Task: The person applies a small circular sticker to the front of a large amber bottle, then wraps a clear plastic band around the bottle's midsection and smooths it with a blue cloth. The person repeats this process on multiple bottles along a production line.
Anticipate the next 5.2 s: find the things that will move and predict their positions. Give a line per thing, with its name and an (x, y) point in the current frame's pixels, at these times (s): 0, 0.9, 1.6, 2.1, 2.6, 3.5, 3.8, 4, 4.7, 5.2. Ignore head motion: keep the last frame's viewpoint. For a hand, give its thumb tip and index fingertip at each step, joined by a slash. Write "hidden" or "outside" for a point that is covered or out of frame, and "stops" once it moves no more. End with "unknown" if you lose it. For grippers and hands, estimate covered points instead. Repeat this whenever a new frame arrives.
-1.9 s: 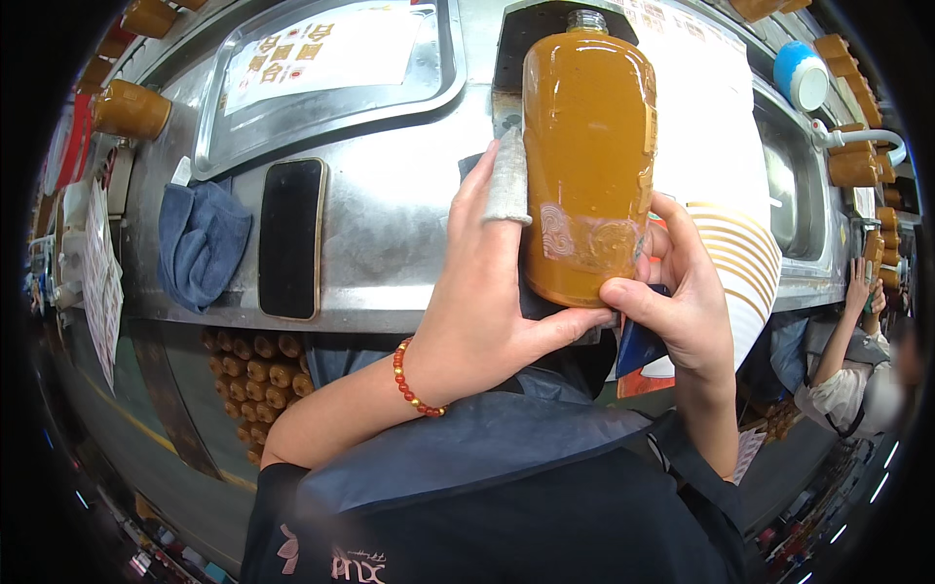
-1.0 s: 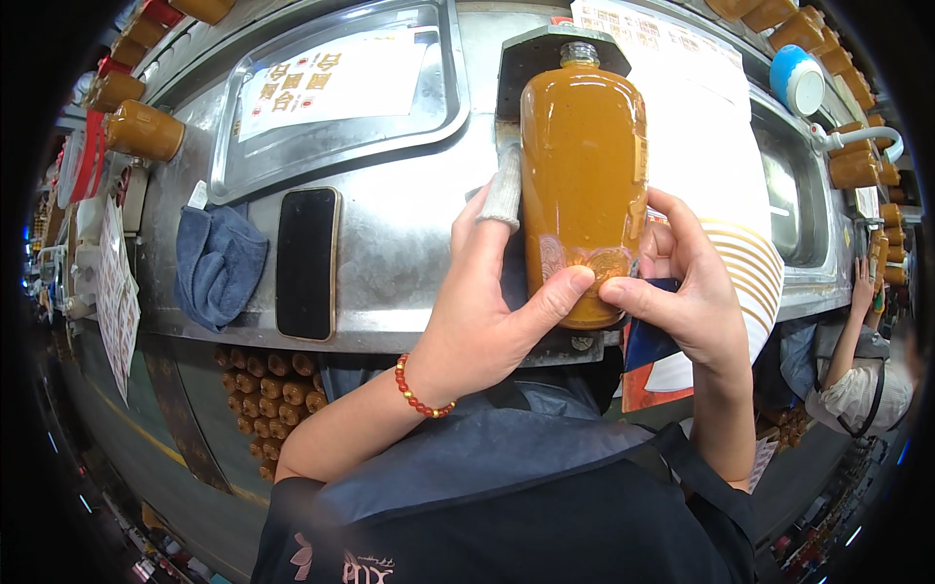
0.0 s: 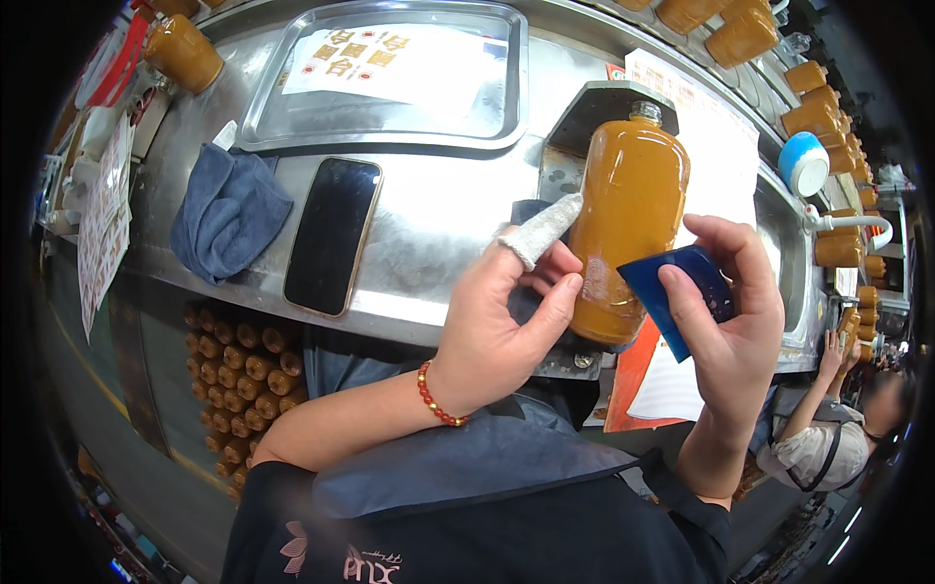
amber bottle with gold characters: (628, 226) (623, 222) (635, 228) (629, 221) (611, 220) (614, 222) (611, 221) (612, 221) (614, 224) (608, 219)
blue plastic scraper card: (675, 295) (656, 295) (685, 369) (634, 380) (631, 393) (634, 381) (645, 367) (641, 364) (641, 368) (638, 384)
clear pinkish decal band with green seal: (611, 285) (599, 281) (639, 303) (634, 306) (603, 291) (599, 284) (600, 283) (601, 283) (601, 288) (593, 285)
left hand: (570, 287)/(571, 220) (604, 315)/(585, 240) (629, 293)/(623, 272) (628, 284)/(622, 218) (570, 276)/(570, 208) (607, 295)/(569, 194) (607, 291)/(568, 198) (608, 288)/(569, 203) (597, 287)/(569, 214) (602, 326)/(565, 234)
right hand: (667, 274)/(690, 224) (642, 273)/(656, 233) (712, 303)/(677, 315) (626, 313)/(643, 263) (614, 325)/(633, 260) (612, 314)/(639, 246) (630, 286)/(638, 236) (625, 287)/(640, 232) (624, 286)/(642, 233) (618, 322)/(634, 257)

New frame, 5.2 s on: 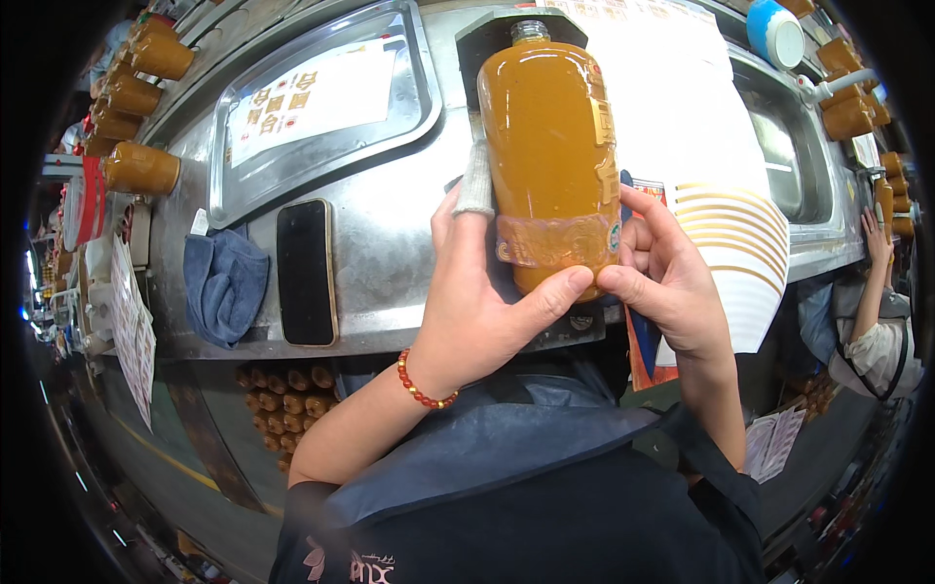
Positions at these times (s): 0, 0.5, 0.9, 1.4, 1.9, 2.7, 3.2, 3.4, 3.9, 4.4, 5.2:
amber bottle with gold characters: (549, 164) (551, 166) (565, 166) (571, 165) (569, 164) (566, 163) (566, 163) (573, 165) (575, 162) (571, 165) (566, 165)
blue plastic scraper card: (646, 336) (644, 326) (652, 325) (653, 323) (661, 312) (655, 316) (655, 312) stops
clear pinkish decal band with green seal: (558, 239) (564, 240) (575, 243) (582, 240) (574, 241) (575, 239) (571, 240) (572, 242) (613, 234) stops
left hand: (576, 283)/(513, 195) (545, 242)/(512, 188) (561, 257)/(520, 183) (575, 250)/(525, 191) (594, 265)/(525, 174) (576, 250)/(525, 202) (592, 288)/(521, 175) (586, 302)/(521, 187) (601, 280)/(528, 218) (592, 268)/(525, 211) (587, 261)/(526, 210)
right hand: (596, 273)/(604, 192) (593, 258)/(607, 179) (598, 257)/(613, 180) (603, 252)/(615, 178) (603, 235)/(620, 158) (594, 243)/(615, 156) (599, 235)/(616, 156) (603, 235)/(619, 159) (618, 245)/(623, 170) (613, 247)/(616, 171) (616, 242)/(614, 178)

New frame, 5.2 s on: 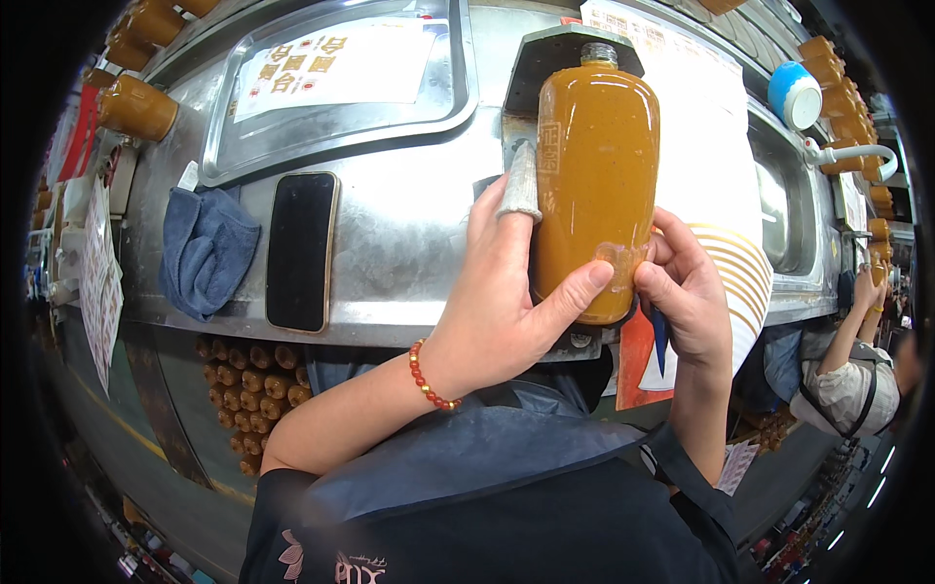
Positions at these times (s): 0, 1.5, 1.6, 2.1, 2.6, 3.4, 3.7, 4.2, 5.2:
blue plastic scraper card: (659, 339) (713, 266) (702, 275) (647, 306) (692, 226) (624, 328) (617, 311) (647, 299) (614, 323)
clear pinkish decal band with green seal: (621, 261) (621, 269) (621, 267) (619, 264) (609, 270) (600, 269) stops
left hand: (610, 285)/(550, 223) (609, 278)/(557, 194) (614, 298)/(554, 178) (614, 327)/(560, 140) (597, 338)/(549, 139) (598, 296)/(592, 146) (605, 308)/(594, 164) (594, 316)/(579, 166) (578, 318)/(542, 157)
right hand: (629, 268)/(630, 206) (692, 275)/(713, 243) (679, 285)/(704, 251) (653, 347)/(639, 294) (697, 230)/(702, 199) (648, 343)/(640, 307) (659, 322)/(646, 285) (659, 326)/(654, 287) (633, 359)/(625, 320)

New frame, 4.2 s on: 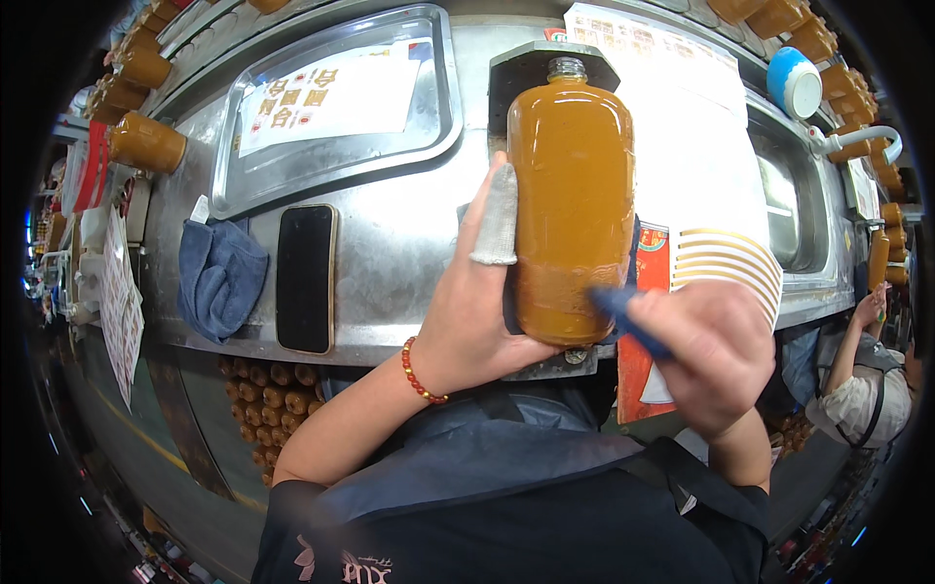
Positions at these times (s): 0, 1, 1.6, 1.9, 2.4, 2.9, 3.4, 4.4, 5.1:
amber bottle with gold characters: (571, 207) (566, 205) (564, 205) (563, 206) (547, 201) (551, 203) (565, 208) (579, 208) (562, 205)
blue plastic scraper card: (628, 317) (596, 342) (670, 317) (636, 322) (640, 319) (617, 361) (643, 331) (691, 277) (647, 298)
clear pinkish decal band with green seal: (573, 288) (578, 284) (572, 287) (575, 286) (549, 281) (552, 285) (575, 289) (581, 292) (557, 293)
left hand: (583, 333)/(553, 187) (570, 335)/(518, 181) (559, 345)/(518, 187) (573, 335)/(532, 181) (548, 341)/(498, 204) (548, 346)/(497, 203) (572, 343)/(510, 174) (587, 334)/(537, 175) (555, 334)/(515, 184)
right hand: (645, 343)/(630, 306) (620, 376)/(603, 340) (660, 320)/(684, 279) (632, 311)/(645, 287) (672, 277)/(649, 268) (595, 306)/(617, 307) (631, 342)/(655, 298) (671, 286)/(691, 257) (648, 291)/(655, 258)

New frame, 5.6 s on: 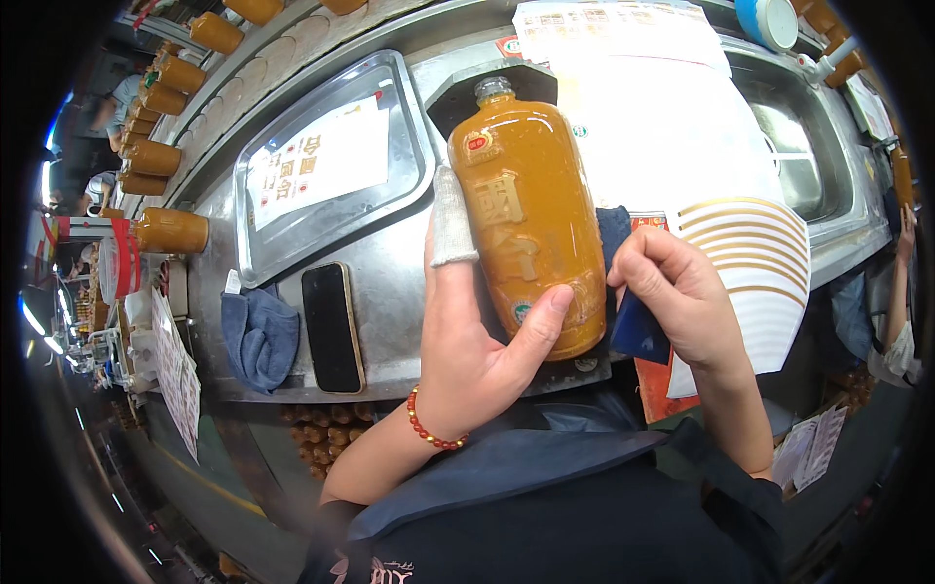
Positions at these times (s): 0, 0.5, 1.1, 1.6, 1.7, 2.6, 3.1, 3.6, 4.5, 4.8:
blue plastic scraper card: (640, 328) (632, 336) (634, 337) (633, 367) (635, 365) (651, 345) (648, 344) (588, 469) (857, 383) (852, 358)
clear pinkish decal band with green seal: (562, 299) (560, 301) (566, 300) (548, 307) (550, 306) (578, 296) (580, 290) (533, 380) (842, 319) (786, 352)
left hand: (549, 295)/(471, 183) (535, 284)/(473, 183) (535, 291)/(469, 186) (542, 346)/(481, 241) (542, 344)/(485, 239) (547, 341)/(512, 265) (541, 346)/(520, 269) (547, 345)/(526, 277) (564, 327)/(553, 273) (555, 299)/(537, 216)
right hand: (617, 261)/(614, 279) (596, 279)/(617, 282) (599, 279)/(616, 283) (602, 313)/(609, 268) (604, 311)/(610, 263) (612, 289)/(605, 251) (613, 287)/(616, 265) (542, 454)/(542, 442) (876, 353)/(874, 346) (814, 366)/(811, 362)

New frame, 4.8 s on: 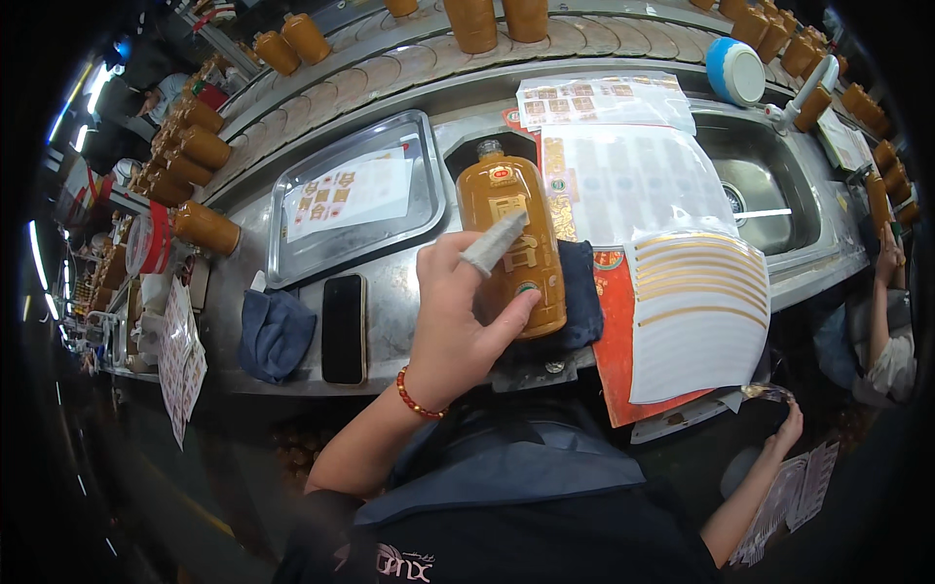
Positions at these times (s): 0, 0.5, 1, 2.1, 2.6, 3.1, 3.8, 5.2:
blue plastic scraper card: (826, 373) (807, 333) (612, 166) (733, 229) (689, 403) (637, 354) (623, 347) (630, 330)
clear pinkish decal band with green seal: (558, 193) (558, 193) (563, 191) (478, 171) (551, 378) (537, 301) stops
left hand: (527, 300)/(515, 235) (501, 329)/(446, 266) (513, 384)/(450, 336) (558, 292)/(509, 156) (542, 397)/(559, 306) (491, 311)/(477, 241) (483, 299)/(472, 264) (473, 289)/(448, 236)
right hand: (798, 402)/(795, 399) (812, 286)/(803, 282) (567, 161)/(564, 129) (667, 143)/(660, 132) (665, 338)/(661, 327) (617, 296)/(615, 292) (600, 290)/(598, 287) (606, 270)/(604, 233)

